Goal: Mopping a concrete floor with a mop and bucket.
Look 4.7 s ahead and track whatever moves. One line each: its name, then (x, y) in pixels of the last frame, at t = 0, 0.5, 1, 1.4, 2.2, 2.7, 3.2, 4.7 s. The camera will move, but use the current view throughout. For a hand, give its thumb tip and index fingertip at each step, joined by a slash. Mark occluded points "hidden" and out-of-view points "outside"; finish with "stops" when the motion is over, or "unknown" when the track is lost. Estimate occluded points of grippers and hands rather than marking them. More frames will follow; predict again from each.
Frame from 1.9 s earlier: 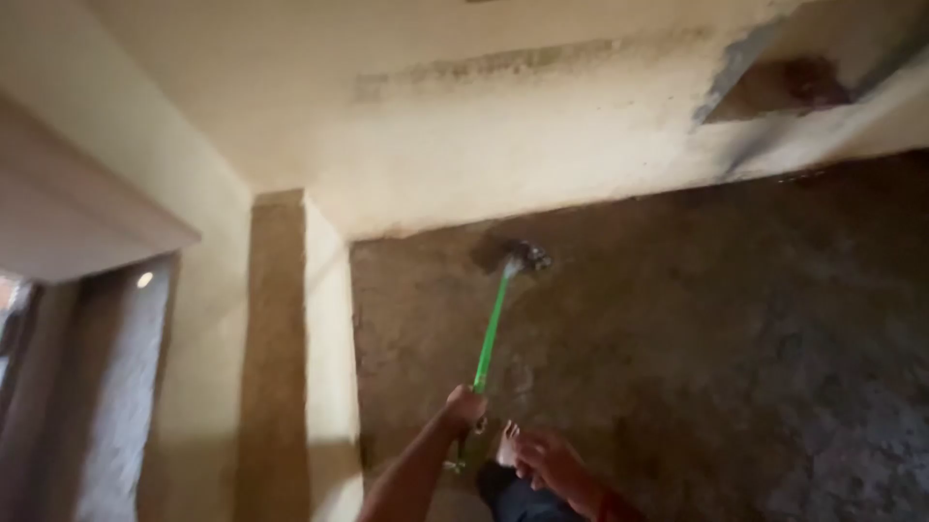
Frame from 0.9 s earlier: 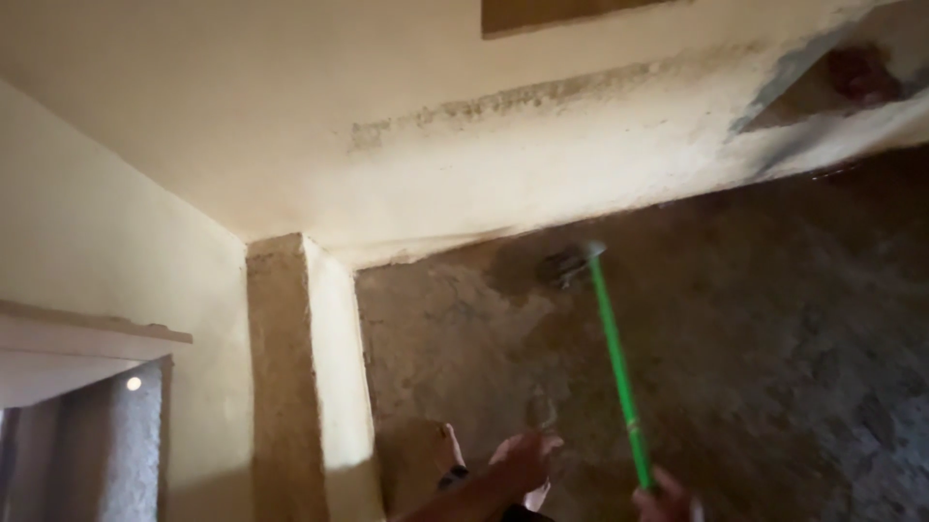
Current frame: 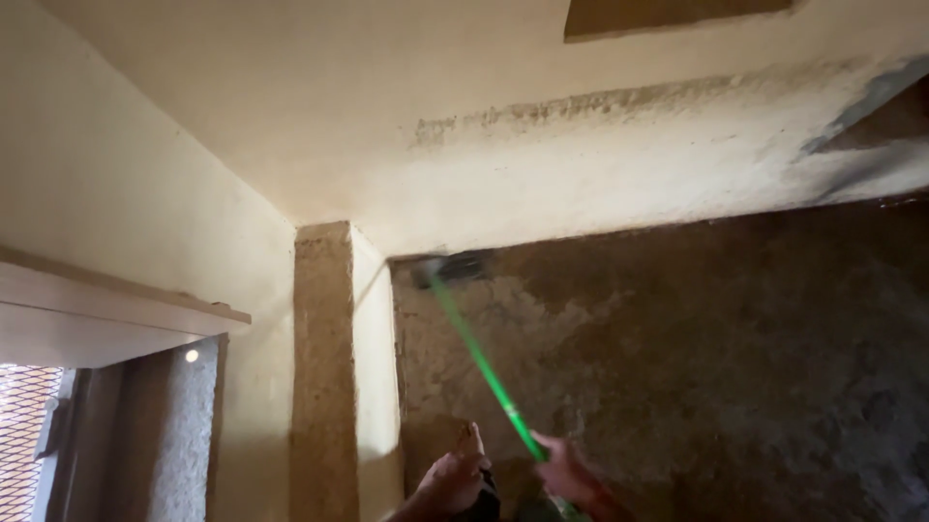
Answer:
string mop with green handle: (489, 374) (506, 381) (692, 370) (687, 376) (488, 406) (622, 431) (622, 439) (669, 449)
left hand: (482, 472)/(480, 441) (477, 492)/(483, 481) (502, 490)/(507, 483) (532, 490)/(535, 485) (521, 451)/(506, 419) (644, 521)/(637, 491) outside/(647, 515) outside/(670, 505)
right hand: (539, 468)/(530, 431) (552, 479)/(554, 445) (695, 461)/(714, 444) (706, 474)/(724, 455) (541, 508)/(532, 477) outside unknown

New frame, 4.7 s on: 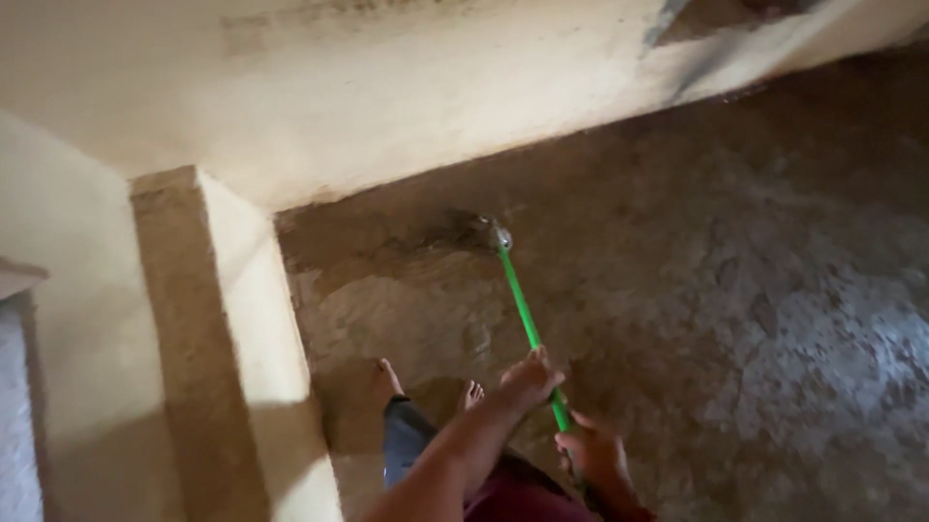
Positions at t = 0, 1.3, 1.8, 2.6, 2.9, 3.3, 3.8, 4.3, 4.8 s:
string mop with green handle: (530, 328) (389, 358) (520, 372) (556, 340) (470, 368) (415, 425) (550, 434) (635, 442) (539, 432)
left hand: (549, 393)/(539, 377) (432, 407)/(438, 386) (536, 410)/(523, 383) (465, 476)/(465, 448) (457, 456)/(454, 420) (453, 476)/(448, 435) outside/(574, 481) (629, 505)/(629, 495) (558, 487)/(547, 479)
right hand: (558, 438)/(564, 413) (441, 437)/(436, 414) (516, 477)/(528, 450) (561, 419)/(567, 387) (499, 465)/(505, 434) (463, 491)/(461, 489) outside outside outside

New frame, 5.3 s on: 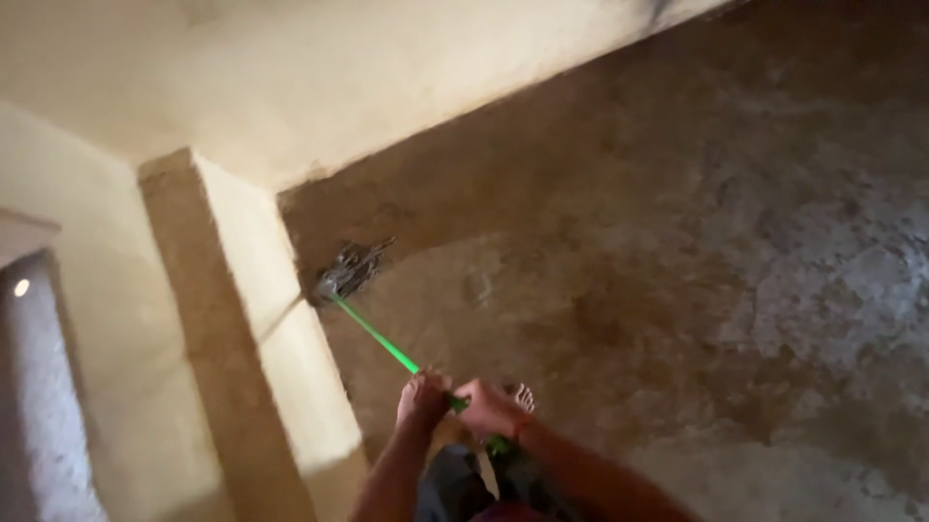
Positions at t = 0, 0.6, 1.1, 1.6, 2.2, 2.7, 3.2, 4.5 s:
string mop with green handle: (404, 361) (476, 354) (552, 368) (432, 364) (413, 449) (447, 446) (547, 420) (476, 417)
left hand: (462, 398)/(443, 383) (520, 414)/(511, 399) (559, 426)/(561, 422) (461, 401)/(461, 400) (479, 481)/(464, 473) (507, 475)/(496, 456) (590, 482)/(585, 476) (513, 463)/(509, 454)
right hand: (456, 407)/(457, 408) (522, 448)/(516, 430) (554, 471)/(565, 439) (464, 457)/(461, 425) outside/(467, 495) (530, 513)/(518, 507) outside/(606, 519) (542, 520)/(528, 492)

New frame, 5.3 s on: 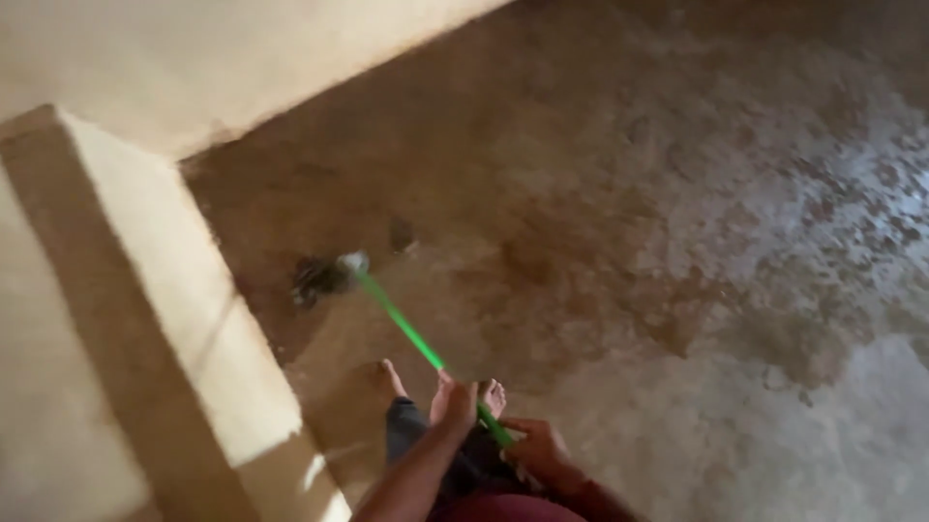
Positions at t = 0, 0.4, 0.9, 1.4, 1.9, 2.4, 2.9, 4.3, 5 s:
string mop with green handle: (428, 354) (574, 337) (559, 326) (380, 363) (289, 437) (394, 402) (602, 356) (336, 498) (635, 410)
left hand: (485, 397)/(469, 386) (616, 388)/(601, 383) (576, 368)/(581, 365) (431, 365)/(424, 360) (334, 420)/(326, 411) (432, 388)/(429, 381) (613, 374)/(611, 366) (374, 489)/(372, 487) (638, 420)/(630, 423)
right hand: (507, 454)/(495, 425) (625, 469)/(620, 442) (614, 413)/(605, 402) (411, 444)/(422, 446) outside (408, 493)/(430, 491) (651, 457)/(661, 468) outside outside

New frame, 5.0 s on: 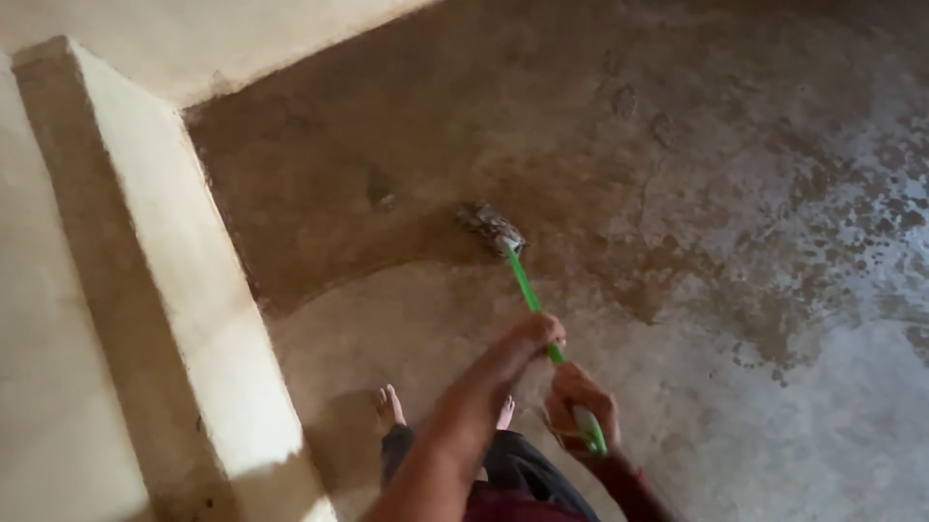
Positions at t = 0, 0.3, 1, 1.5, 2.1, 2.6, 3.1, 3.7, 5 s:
string mop with green handle: (536, 307) (486, 332) (214, 434) (337, 367) (590, 380) (427, 401) (252, 511) (392, 459) (580, 412)
left hand: (560, 340)/(552, 344) (497, 353)/(507, 357) (281, 441)/(273, 444) (391, 366)/(388, 368) (621, 417)/(613, 413) (457, 418)/(461, 411) (298, 511)/(298, 504) (438, 454)/(424, 447) (572, 440)/(560, 434)
right hand: (543, 404)/(564, 417) (523, 413)/(527, 421) outside (385, 444)/(393, 445) (632, 499)/(645, 520) outside outside outside outside

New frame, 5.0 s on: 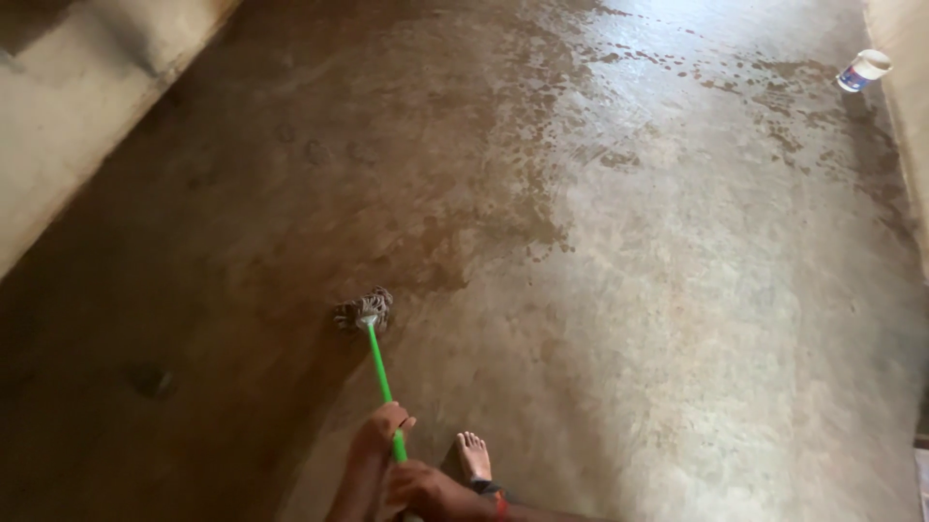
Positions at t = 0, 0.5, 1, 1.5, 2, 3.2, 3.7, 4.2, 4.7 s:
string mop with green handle: (386, 394) (322, 453) outside (299, 511) (443, 347) (321, 421) (425, 272) (524, 199) (442, 250)
left hand: (413, 420)/(403, 424) (351, 480)/(343, 473) outside (353, 483)/(348, 493) (487, 357)/(482, 361) (355, 423)/(336, 430) (454, 296)/(446, 293) (542, 243)/(536, 243) (459, 273)/(461, 278)

